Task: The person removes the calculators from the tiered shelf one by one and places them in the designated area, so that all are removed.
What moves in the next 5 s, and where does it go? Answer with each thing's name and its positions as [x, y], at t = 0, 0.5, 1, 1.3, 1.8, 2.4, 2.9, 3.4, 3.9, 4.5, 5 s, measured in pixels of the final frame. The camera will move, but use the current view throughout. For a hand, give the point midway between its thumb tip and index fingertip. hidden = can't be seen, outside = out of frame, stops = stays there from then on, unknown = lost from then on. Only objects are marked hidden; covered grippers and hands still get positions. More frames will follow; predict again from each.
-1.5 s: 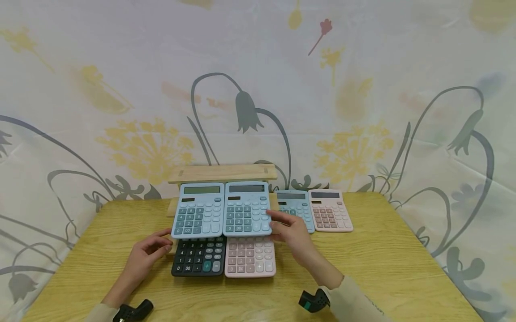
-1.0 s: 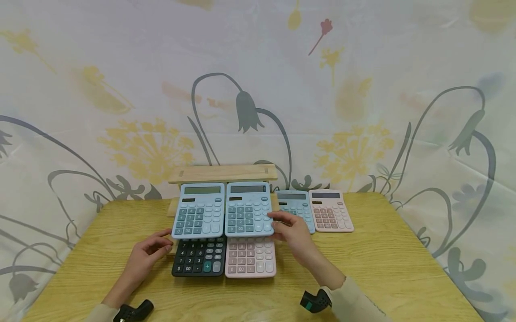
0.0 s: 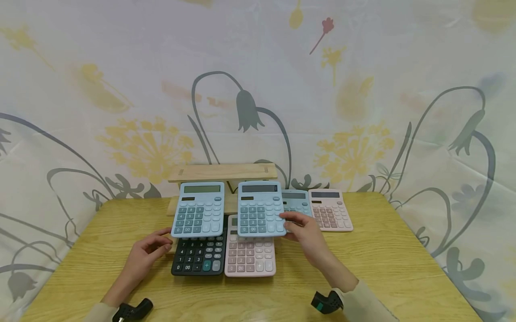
light blue calculator: [260, 208] [269, 209] [281, 209] [286, 208] [300, 207] [323, 211] [348, 214] [364, 214] [377, 216] [379, 216] [376, 213]
right hand: [284, 219] [293, 218] [305, 217] [310, 216] [323, 216] [346, 219] [369, 223] [385, 224] [399, 224] stops

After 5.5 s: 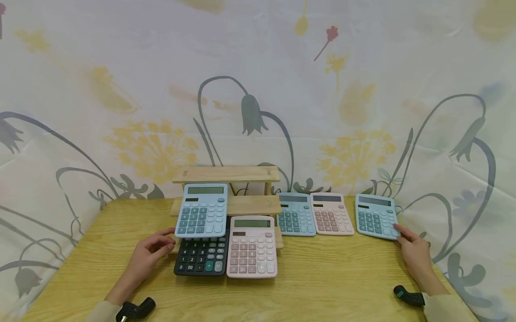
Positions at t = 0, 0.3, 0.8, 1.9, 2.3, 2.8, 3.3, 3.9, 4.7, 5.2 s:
right hand: [399, 229] [401, 229] [396, 229] [389, 227] [383, 226] [382, 226] [390, 224] [376, 219] [329, 221] [293, 228]

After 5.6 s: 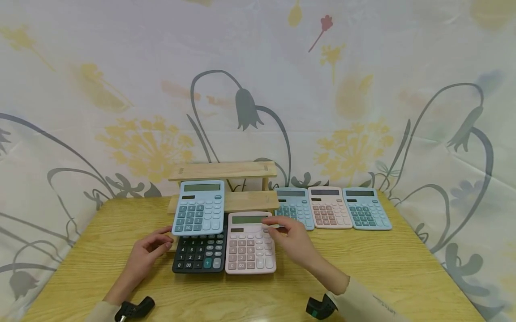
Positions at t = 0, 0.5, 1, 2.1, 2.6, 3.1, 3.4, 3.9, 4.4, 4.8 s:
light blue calculator: [200, 207] [200, 207] [200, 207] [200, 207] [203, 208] [210, 209] [216, 211] [226, 213] [232, 215] [238, 216]
right hand: [267, 224] [241, 224] [226, 222] [222, 212] [224, 215] [232, 216] [238, 218] [249, 220] [256, 221] [262, 223]

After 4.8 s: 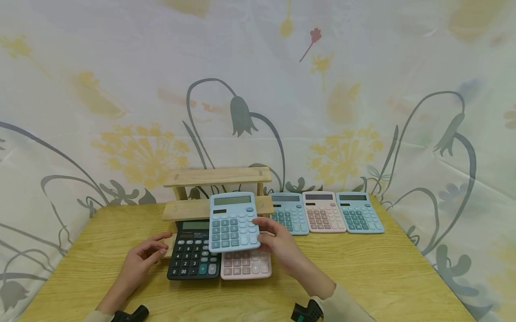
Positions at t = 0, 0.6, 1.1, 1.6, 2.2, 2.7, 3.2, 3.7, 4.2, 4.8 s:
light blue calculator: [234, 221] [242, 226] [254, 224] [272, 222] [292, 220] [301, 226] [307, 237] [308, 245] [305, 248] [304, 250]
right hand: [257, 227] [266, 230] [278, 230] [295, 230] [315, 230] [324, 234] [329, 245] [330, 252] stops

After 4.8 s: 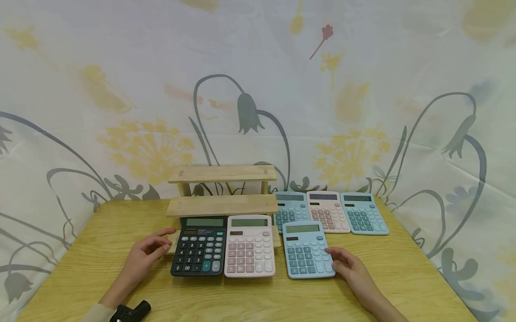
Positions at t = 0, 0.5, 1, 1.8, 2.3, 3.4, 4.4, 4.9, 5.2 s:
right hand: [330, 254] [329, 255] [327, 254] [326, 254] [325, 255] [323, 254] [324, 253] [328, 251] [322, 247]

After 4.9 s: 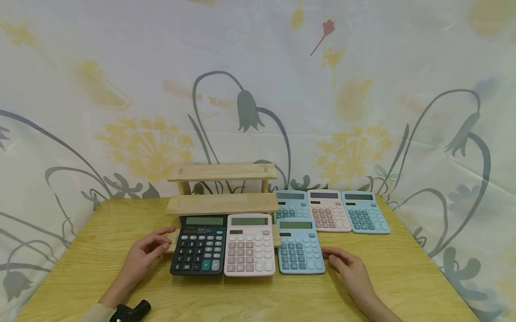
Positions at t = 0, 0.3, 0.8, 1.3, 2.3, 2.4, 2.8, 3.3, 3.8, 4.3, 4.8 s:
pink calculator: [249, 244] [249, 244] [249, 244] [249, 244] [249, 244] [249, 244] [250, 245] [249, 245] [250, 245] [255, 245] [262, 245]
right hand: [329, 250] [322, 247] [301, 247] [289, 247] [275, 253] [274, 252] [273, 250] [272, 248] [273, 248] [278, 248] [284, 248]

